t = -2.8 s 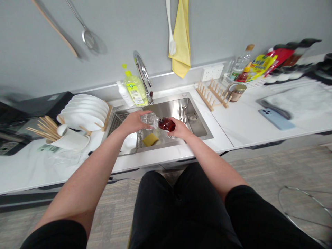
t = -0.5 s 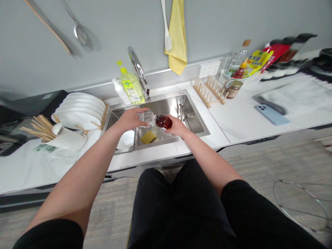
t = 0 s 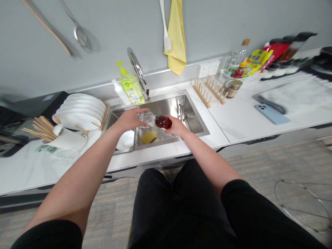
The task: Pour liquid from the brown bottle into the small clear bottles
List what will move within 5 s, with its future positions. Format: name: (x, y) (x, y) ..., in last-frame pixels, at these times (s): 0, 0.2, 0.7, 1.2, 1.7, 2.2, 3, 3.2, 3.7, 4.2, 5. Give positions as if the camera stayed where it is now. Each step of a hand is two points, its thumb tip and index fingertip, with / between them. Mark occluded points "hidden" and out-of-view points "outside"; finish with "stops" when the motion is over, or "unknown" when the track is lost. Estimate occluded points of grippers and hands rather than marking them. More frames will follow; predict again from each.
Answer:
small clear bottle: (146, 118) (146, 118) (147, 118) (146, 118) (146, 118) (147, 117) (147, 116) (147, 116) (147, 116) (148, 114) (150, 112)
left hand: (150, 126)/(147, 110) (149, 126)/(147, 110) (149, 126)/(148, 110) (149, 124)/(148, 109) (149, 124)/(148, 109) (148, 123)/(148, 108) (148, 123)/(149, 107) (148, 123)/(149, 107) (148, 122)/(150, 106) (148, 121)/(150, 105) (149, 119)/(154, 103)

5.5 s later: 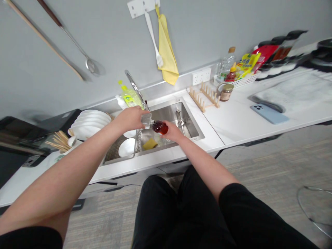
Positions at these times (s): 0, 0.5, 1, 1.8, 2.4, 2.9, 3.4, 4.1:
small clear bottle: (146, 120) (147, 119) (149, 119) (153, 118) (156, 118) (156, 119) (156, 119) (142, 126)
left hand: (145, 126)/(149, 112) (145, 125)/(150, 111) (146, 124)/(151, 111) (147, 121)/(156, 110) (152, 120)/(158, 111) (153, 120)/(159, 111) (152, 120)/(160, 112) (145, 134)/(141, 117)

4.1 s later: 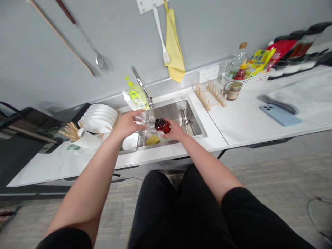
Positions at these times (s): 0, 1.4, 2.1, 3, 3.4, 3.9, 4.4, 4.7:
brown bottle: (163, 126) (224, 114) stops
small clear bottle: (145, 120) (144, 138) (149, 140) (155, 145) (155, 145) (155, 146) (155, 149) (156, 149)
translucent white pump cap: hidden (93, 160) (93, 160) (93, 160) (91, 162) (120, 152) (146, 144) (151, 146)
left hand: (148, 128)/(145, 113) (148, 141)/(141, 136) (151, 145)/(146, 138) (103, 152)/(101, 148) (95, 162)/(89, 162) (115, 156)/(115, 151) (144, 147)/(146, 144) (151, 150)/(155, 142)
right hand: (160, 136)/(160, 120) (215, 121)/(225, 111) (167, 147)/(168, 139) (154, 154)/(157, 142) (154, 154)/(157, 141) (154, 156)/(156, 142) (154, 157)/(154, 143) (154, 157)/(154, 145)

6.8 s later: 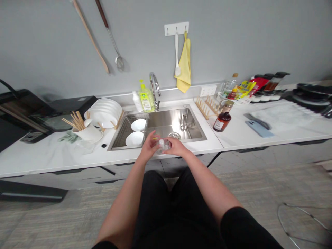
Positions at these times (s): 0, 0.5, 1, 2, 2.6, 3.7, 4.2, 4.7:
small clear bottle: (164, 146) (163, 146) (164, 145) (82, 157) (83, 152) stops
translucent white pump cap: (161, 142) (161, 143) (161, 142) (77, 155) (79, 151) stops
black bottle cap: (104, 145) (104, 145) (104, 145) (104, 145) hidden (156, 140) stops
left hand: (161, 145)/(155, 131) (161, 146)/(155, 133) (163, 145)/(161, 137) (87, 151)/(77, 149) (110, 148)/(110, 143) (160, 140)/(157, 139) stops
right hand: (162, 153)/(162, 142) (162, 153)/(162, 142) (162, 153)/(163, 143) (162, 150)/(160, 140) (164, 148)/(161, 143) (208, 133)/(216, 132) (213, 125)/(227, 119) (211, 131)/(220, 126)

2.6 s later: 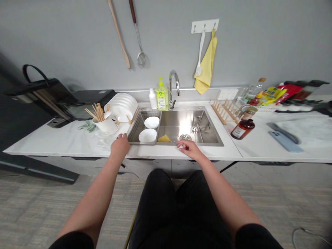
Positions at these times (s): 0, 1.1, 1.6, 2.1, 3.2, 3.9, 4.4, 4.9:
brown bottle: (243, 129) (243, 129) (242, 129) (242, 134) (203, 229) (201, 239) (201, 237) (208, 246)
black bottle cap: hidden (171, 140) (172, 141) (172, 140) (198, 209) (198, 220) (195, 216) (196, 213)
left hand: (125, 142)/(125, 138) (175, 141)/(172, 139) (176, 143)/(172, 140) (177, 142)/(173, 140) (205, 219)/(205, 208) (197, 227)/(195, 197) (201, 233)/(189, 204) (202, 225)/(200, 205)
right hand: (178, 150)/(176, 144) (227, 140)/(236, 140) (232, 131)/(248, 127) (230, 138)/(240, 134) (187, 230)/(192, 199) outside/(191, 210) outside/(188, 210) outside/(190, 214)

